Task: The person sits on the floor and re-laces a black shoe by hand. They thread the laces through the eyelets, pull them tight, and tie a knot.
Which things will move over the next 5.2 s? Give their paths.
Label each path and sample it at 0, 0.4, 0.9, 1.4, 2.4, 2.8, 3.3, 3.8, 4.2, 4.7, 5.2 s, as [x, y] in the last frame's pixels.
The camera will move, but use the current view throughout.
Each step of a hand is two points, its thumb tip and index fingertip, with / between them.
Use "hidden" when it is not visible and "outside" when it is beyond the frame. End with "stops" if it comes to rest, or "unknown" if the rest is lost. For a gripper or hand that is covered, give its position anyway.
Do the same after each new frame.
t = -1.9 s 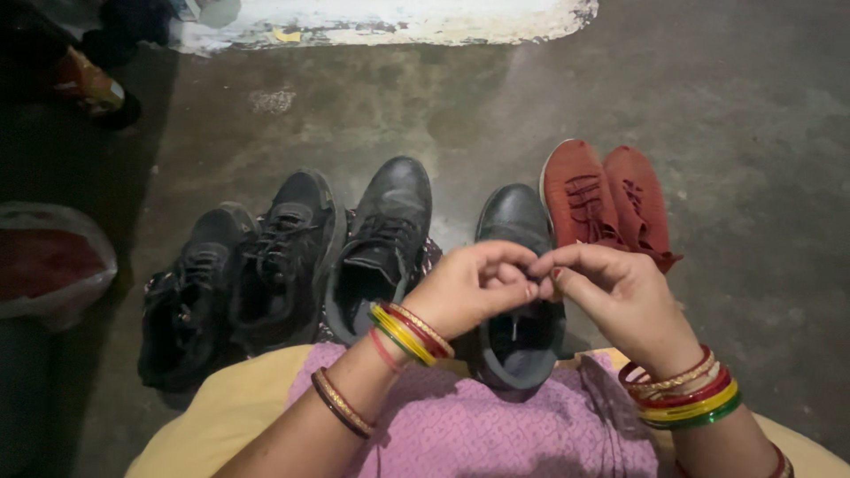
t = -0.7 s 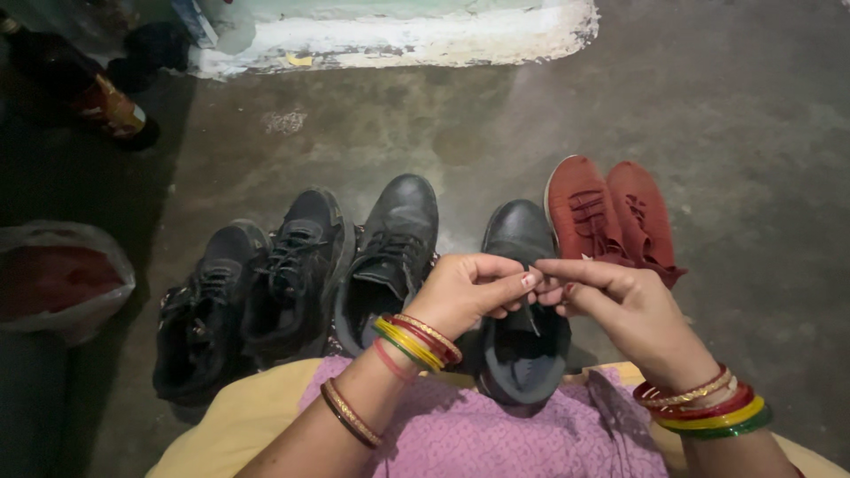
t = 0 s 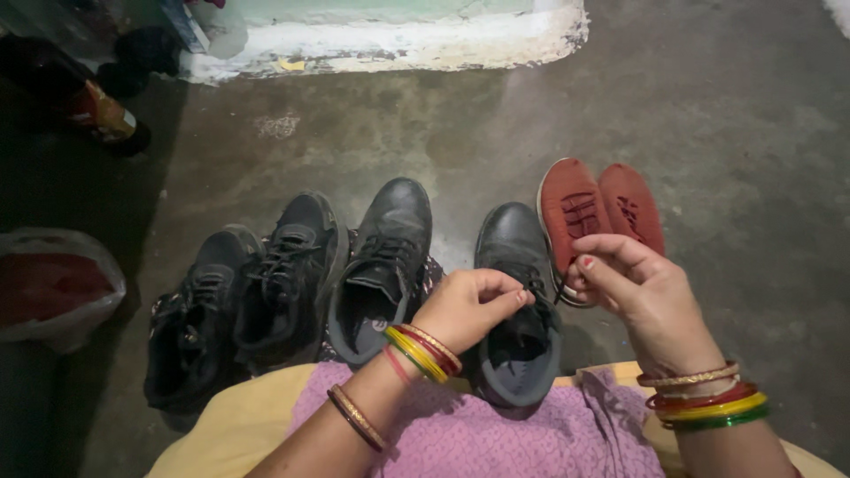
black leather shoe: [517, 303] [517, 303] [517, 303] [517, 303] [516, 304] [519, 300] [515, 279] [510, 273] stops
black shoelace: [545, 295] [544, 293] [532, 300] [533, 297] [539, 280] [561, 252] [542, 256] [511, 266] [509, 263] [499, 272] [503, 269]
left hand: [521, 295]/[525, 298] [534, 309]/[528, 305] [521, 294]/[536, 303] [541, 375]/[545, 366] [518, 309]/[515, 274] [503, 311]/[503, 264] [493, 287]/[497, 256] [487, 266]/[518, 280] [498, 273]/[525, 278] [520, 305]/[535, 311] [499, 282]/[525, 294]
right hand: [597, 260]/[586, 246] [585, 274]/[575, 261] [552, 315]/[535, 302] [613, 268]/[598, 250] [570, 263]/[551, 271] [582, 239]/[556, 247] [568, 257]/[548, 251] [527, 294]/[517, 273] [497, 344]/[496, 334] [469, 415]/[485, 400] [551, 265]/[556, 243]

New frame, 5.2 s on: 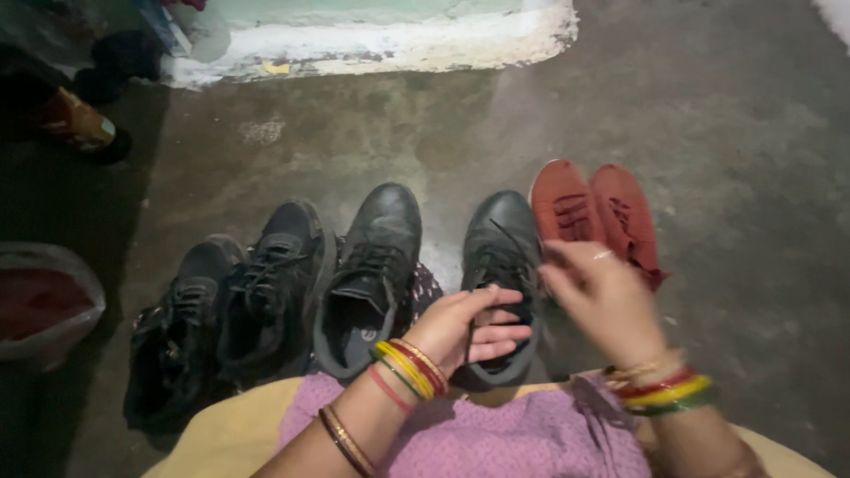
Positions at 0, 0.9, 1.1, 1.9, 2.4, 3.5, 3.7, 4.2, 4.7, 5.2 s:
black shoelace: [494, 274] [498, 285] [500, 283] [515, 282] [503, 292] [497, 276] [500, 280] [504, 283] [501, 281] [495, 280]
left hand: [490, 287]/[517, 299] [493, 284]/[522, 295] [496, 285]/[523, 295] [499, 282]/[525, 294] [493, 285]/[509, 299] [514, 330]/[523, 344] [516, 323]/[525, 337] [518, 323]/[522, 336] [521, 330]/[526, 342] [519, 325]/[528, 310]
right hand: [542, 270]/[546, 247] [538, 276]/[538, 263] [536, 280]/[545, 262] [561, 257]/[557, 243] [505, 318]/[502, 304] [516, 287]/[514, 275] [511, 291]/[511, 283] [543, 261]/[536, 246] [539, 286]/[518, 265] [533, 292]/[507, 263]

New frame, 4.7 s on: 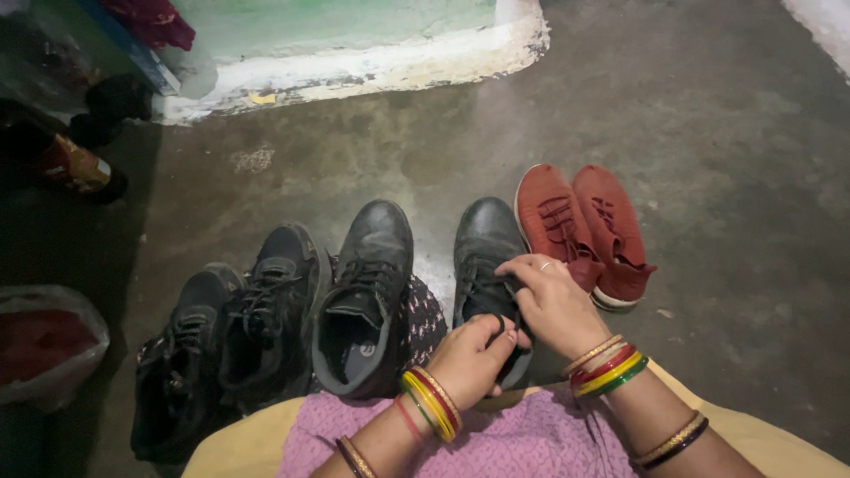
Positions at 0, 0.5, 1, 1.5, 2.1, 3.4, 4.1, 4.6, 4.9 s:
black leather shoe: [489, 287] [485, 288] [490, 290] [493, 291] [492, 292] [475, 300] [462, 306] [466, 307] [472, 317]
black shoelace: [489, 289] [483, 288] [482, 302] [477, 303] [482, 286] [461, 283] [465, 290] [469, 293] [483, 300]
left hand: [512, 336]/[518, 347] [511, 331]/[518, 316] [465, 285]/[489, 268] [458, 288]/[494, 274] [451, 317]/[492, 323] [454, 277]/[434, 298] [452, 284]/[470, 292] [464, 305]/[471, 298] [462, 322]/[474, 309]
right hand: [527, 291]/[505, 273] [521, 297]/[494, 271] [515, 298]/[495, 272] [519, 292]/[501, 272] [500, 325]/[497, 276] [482, 347]/[477, 302] [495, 316]/[486, 301] [503, 315]/[489, 297] [518, 304]/[508, 293]

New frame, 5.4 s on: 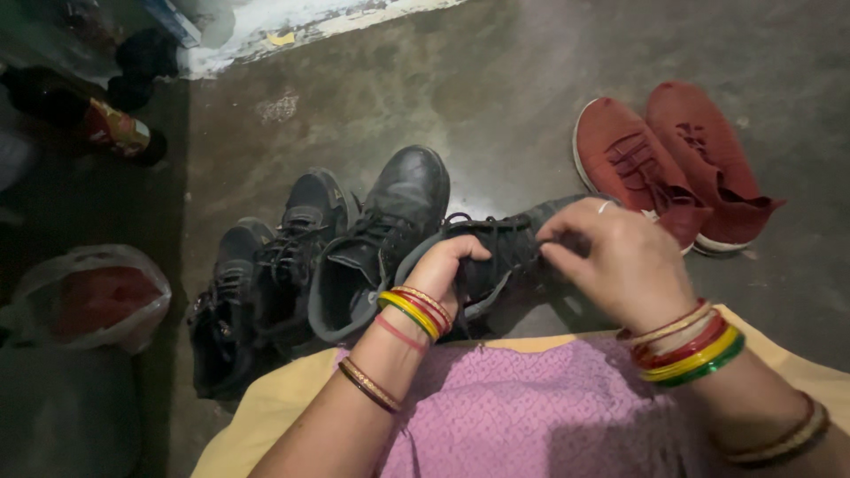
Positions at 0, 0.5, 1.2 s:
black shoelace: [502, 239] [489, 242] [487, 247]
left hand: [485, 250]/[505, 252] [469, 231]/[494, 244] [468, 210]/[517, 237]
right hand: [546, 252]/[547, 238] [562, 221]/[555, 210] [507, 306]/[522, 298]

